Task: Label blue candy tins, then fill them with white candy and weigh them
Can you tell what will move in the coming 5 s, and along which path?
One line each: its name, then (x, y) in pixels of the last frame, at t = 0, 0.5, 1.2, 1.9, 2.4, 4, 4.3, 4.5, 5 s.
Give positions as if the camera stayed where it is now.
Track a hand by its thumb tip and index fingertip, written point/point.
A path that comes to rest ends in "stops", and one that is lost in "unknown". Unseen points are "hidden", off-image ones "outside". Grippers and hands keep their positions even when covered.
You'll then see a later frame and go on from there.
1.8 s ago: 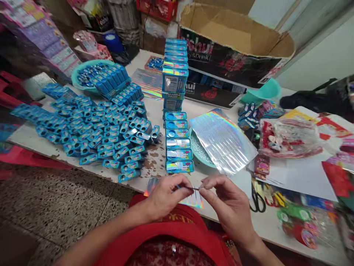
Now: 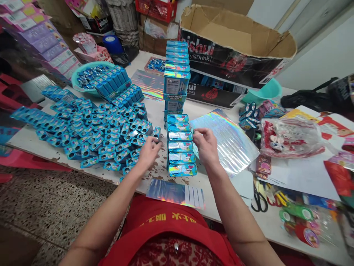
holographic sticker strip: hidden hidden (186, 190) (178, 166) (172, 127) (179, 128) stops
holographic sticker strip: hidden hidden hidden hidden hidden hidden (186, 190) (195, 197) (179, 140)
left hand: (160, 145)/(159, 144) (179, 183)/(176, 186) (175, 180)/(175, 184) (176, 164)/(178, 171) (165, 123)/(166, 122) (175, 178)/(175, 179) (173, 177)/(173, 178) (151, 168)/(152, 168) (175, 141)/(176, 142)
right hand: (197, 134)/(199, 134) (184, 188)/(182, 183) (187, 190)/(187, 193) (187, 162)/(189, 166) (179, 124)/(180, 125) (180, 192)/(175, 187) (187, 191)/(188, 194) (204, 192)/(207, 195) (184, 138)/(185, 140)

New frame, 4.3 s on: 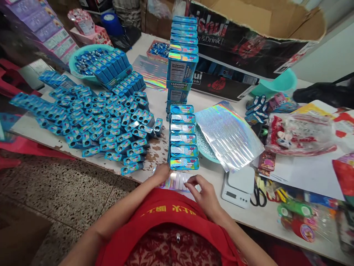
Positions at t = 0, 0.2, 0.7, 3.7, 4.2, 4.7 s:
row of blue candy tins: (183, 137) (183, 137) (183, 137) (143, 138) (141, 109) (148, 95)
holographic sticker strip: (186, 183) (195, 190) (181, 131) hidden hidden hidden
left hand: (174, 169)/(173, 170) (151, 159)/(152, 159) (176, 132)/(177, 134) (124, 123)/(141, 118) (127, 93)/(129, 90) (139, 83)/(141, 79)
right hand: (187, 183)/(187, 186) (205, 186)/(208, 188) (187, 129)/(188, 132) (163, 131)/(162, 115) unknown

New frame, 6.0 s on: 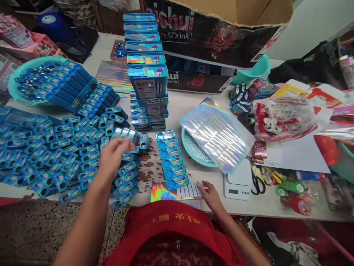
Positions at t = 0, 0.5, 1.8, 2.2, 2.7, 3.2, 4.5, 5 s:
small holographic sticker sheet: (176, 191) (177, 197) (176, 215) (176, 215) (176, 215) (174, 207) (176, 200) (177, 212)
holographic sticker strip: hidden hidden (174, 219) (170, 195) (174, 186) stops
left hand: (130, 143)/(131, 143) (170, 190)/(170, 190) (168, 213)/(169, 199) (164, 190)/(166, 186) (165, 182)/(166, 178) (163, 193)/(165, 192) (162, 189)/(164, 190) (168, 198)/(170, 199)
right hand: (198, 184)/(200, 182) (182, 191)/(181, 187) (183, 215)/(185, 217) (179, 187)/(180, 187) (179, 181)/(186, 176) (182, 197)/(181, 192) (173, 204)/(174, 207) (177, 196)/(179, 196)

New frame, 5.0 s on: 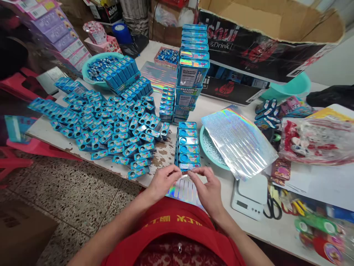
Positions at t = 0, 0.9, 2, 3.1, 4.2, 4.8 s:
holographic sticker strip: (185, 174) (188, 156) stops
holographic sticker strip: hidden hidden hidden (184, 173) (187, 148) (187, 148)
left hand: (181, 172)/(182, 175) (176, 158)/(177, 158) (170, 175)/(170, 178) (181, 172)/(181, 176) (168, 165)/(168, 166) (166, 175)/(167, 177)
right hand: (191, 171)/(191, 173) (197, 153)/(200, 154) (173, 186)/(172, 175) (190, 171)/(193, 176) (208, 164)/(208, 167) (171, 189)/(168, 183)

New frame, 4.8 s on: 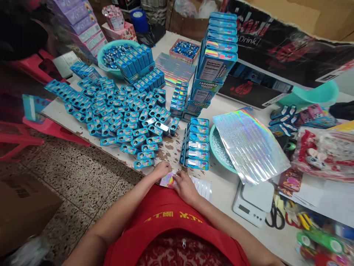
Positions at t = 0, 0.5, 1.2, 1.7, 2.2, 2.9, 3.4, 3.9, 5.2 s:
small holographic sticker sheet: (184, 184) (187, 183) (187, 183) (187, 183) (187, 183) (187, 183) (186, 184) (186, 182) (191, 180)
holographic sticker strip: hidden (183, 172) (195, 134) (197, 134) stops
holographic sticker strip: hidden hidden hidden hidden hidden hidden hidden (171, 173) (195, 128)
left hand: (170, 170)/(171, 172) (176, 163)/(178, 161) (188, 132)/(191, 132) (189, 133)/(190, 131) (184, 141)/(184, 139) (174, 153)/(175, 152) (169, 169)/(171, 167) (171, 165)/(171, 165) (188, 126)/(189, 124)
right hand: (174, 184)/(172, 177) (189, 176)/(191, 181) (201, 134)/(202, 136) (202, 134)/(202, 137) (201, 135)/(207, 135) unknown

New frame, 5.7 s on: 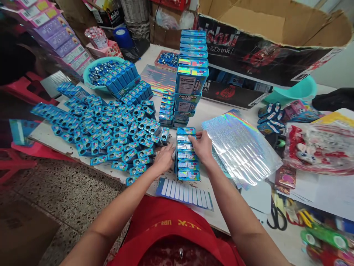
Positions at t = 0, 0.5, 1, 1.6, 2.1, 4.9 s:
row of blue candy tins: (188, 154) (188, 154) (188, 154) (188, 154) (188, 154) (157, 97)
holographic sticker strip: hidden hidden hidden (161, 186) (175, 175) hidden
left hand: (170, 155)/(177, 145) (162, 181)/(163, 180) (163, 179)/(162, 180) (160, 177)/(163, 178) (173, 174)/(174, 173) (155, 89)/(156, 87)
right hand: (190, 133)/(196, 133) (163, 192)/(161, 180) (165, 189)/(163, 176) (163, 189)/(163, 190) (179, 174)/(181, 178) (156, 86)/(168, 88)

